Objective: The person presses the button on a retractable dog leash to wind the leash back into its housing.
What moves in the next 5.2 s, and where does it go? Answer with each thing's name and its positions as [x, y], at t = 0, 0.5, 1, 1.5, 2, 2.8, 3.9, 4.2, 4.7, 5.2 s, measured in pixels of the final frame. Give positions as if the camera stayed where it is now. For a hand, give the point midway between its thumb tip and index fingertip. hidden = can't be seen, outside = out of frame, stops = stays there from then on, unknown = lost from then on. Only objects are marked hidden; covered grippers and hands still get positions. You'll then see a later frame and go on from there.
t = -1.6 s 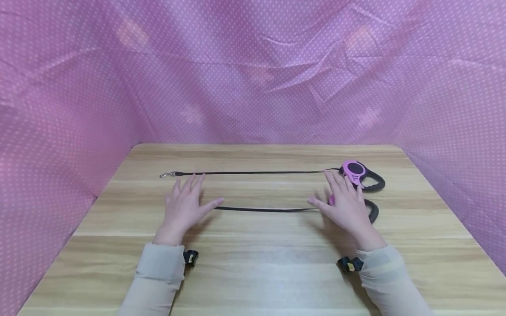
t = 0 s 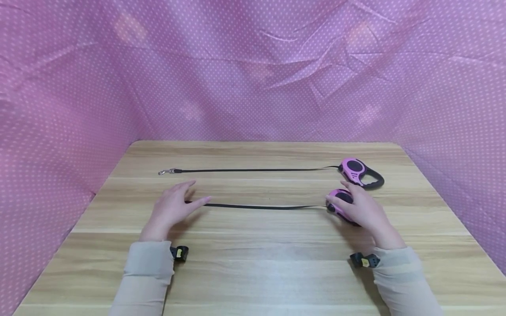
pink and black retractable dog leash: [342, 202] [342, 202] [342, 202] [342, 202] [343, 203] [343, 202] [342, 202] [342, 200] [340, 199] [342, 192]
left hand: [199, 188] [194, 192] [189, 196] [186, 198] [185, 204] stops
right hand: [330, 187] [338, 190] [347, 190] [353, 194] [359, 195] [359, 198] [347, 215] [345, 218] [342, 218] [343, 205]

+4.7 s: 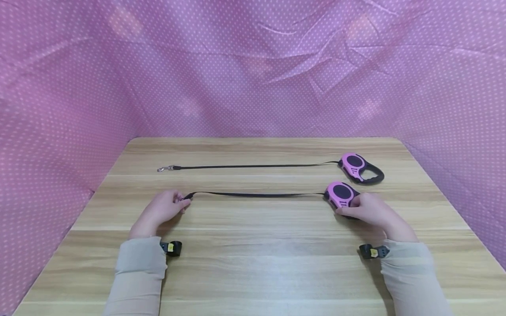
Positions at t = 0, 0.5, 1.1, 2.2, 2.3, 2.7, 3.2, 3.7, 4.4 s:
pink and black retractable dog leash: [341, 195] [342, 188] [342, 190] [346, 183] [346, 183] [347, 183] [347, 184] [346, 187] [344, 187]
left hand: [183, 205] [184, 204] [180, 192] [179, 182] stops
right hand: [342, 214] [343, 201] [342, 206] [344, 196] [343, 196] [346, 196] [346, 197] [340, 195] [337, 191]

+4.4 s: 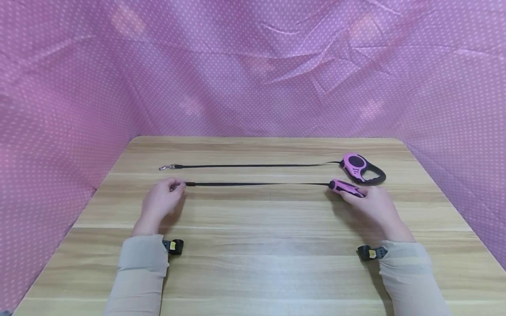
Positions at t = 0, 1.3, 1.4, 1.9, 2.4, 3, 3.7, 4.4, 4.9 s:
pink and black retractable dog leash: [345, 188] [340, 189] [340, 189] [338, 189] [337, 190] [337, 186] [335, 185] stops
left hand: [182, 183] [187, 183] [187, 183] [188, 183] [190, 184] stops

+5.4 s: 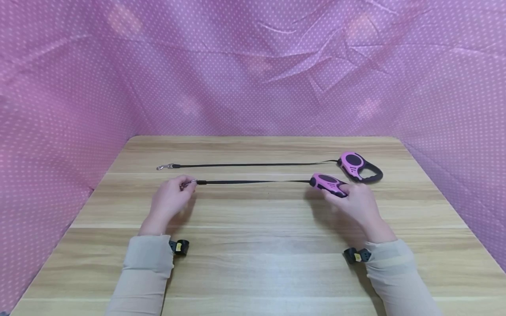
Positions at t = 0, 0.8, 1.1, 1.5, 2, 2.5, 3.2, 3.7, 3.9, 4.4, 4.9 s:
pink and black retractable dog leash: [327, 183] [324, 185] [322, 185] [321, 186] [318, 186] [317, 187] [314, 191] [313, 191] stops
left hand: [192, 181] [195, 181] [196, 182] [198, 182] [199, 182] [203, 184] [207, 185] [211, 187] [213, 188] [215, 192] [216, 192]
right hand: [328, 197] [325, 198] [324, 198] [322, 197] [320, 199] [318, 200] [317, 202] [315, 203] stops

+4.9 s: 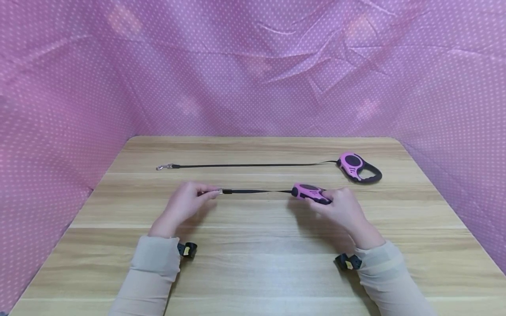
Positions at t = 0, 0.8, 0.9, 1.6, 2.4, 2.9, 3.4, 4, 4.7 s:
pink and black retractable dog leash: [309, 193] [307, 193] [307, 193] [306, 195] [303, 196] [300, 196] [298, 198] [295, 200] [290, 202]
left hand: [215, 192] [220, 194] [220, 194] [222, 197] [228, 201] [230, 204] [231, 204] [234, 206] [238, 207]
right hand: [311, 205] [309, 206] [308, 206] [307, 207] [305, 209] [305, 211] [301, 212] [299, 215] [296, 218]

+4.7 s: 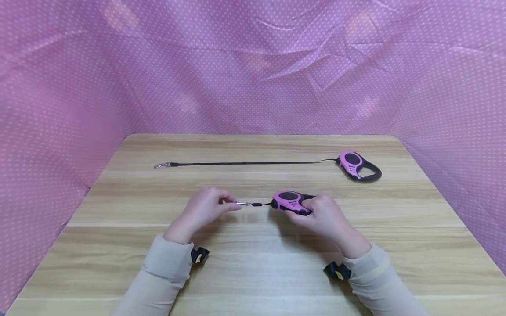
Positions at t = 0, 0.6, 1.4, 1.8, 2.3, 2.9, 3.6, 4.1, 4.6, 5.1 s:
pink and black retractable dog leash: [289, 201] [288, 202] [286, 204] [286, 203] [286, 203] [286, 205] [280, 204] [280, 207] stops
left hand: [236, 206] [240, 207] [243, 208] [243, 209] [243, 210] [242, 209] [237, 207] [237, 211] [229, 202] [203, 183]
right hand: [295, 217] [294, 218] [292, 220] [292, 220] [291, 220] [288, 221] [283, 228] [286, 232] [287, 217] [312, 187]

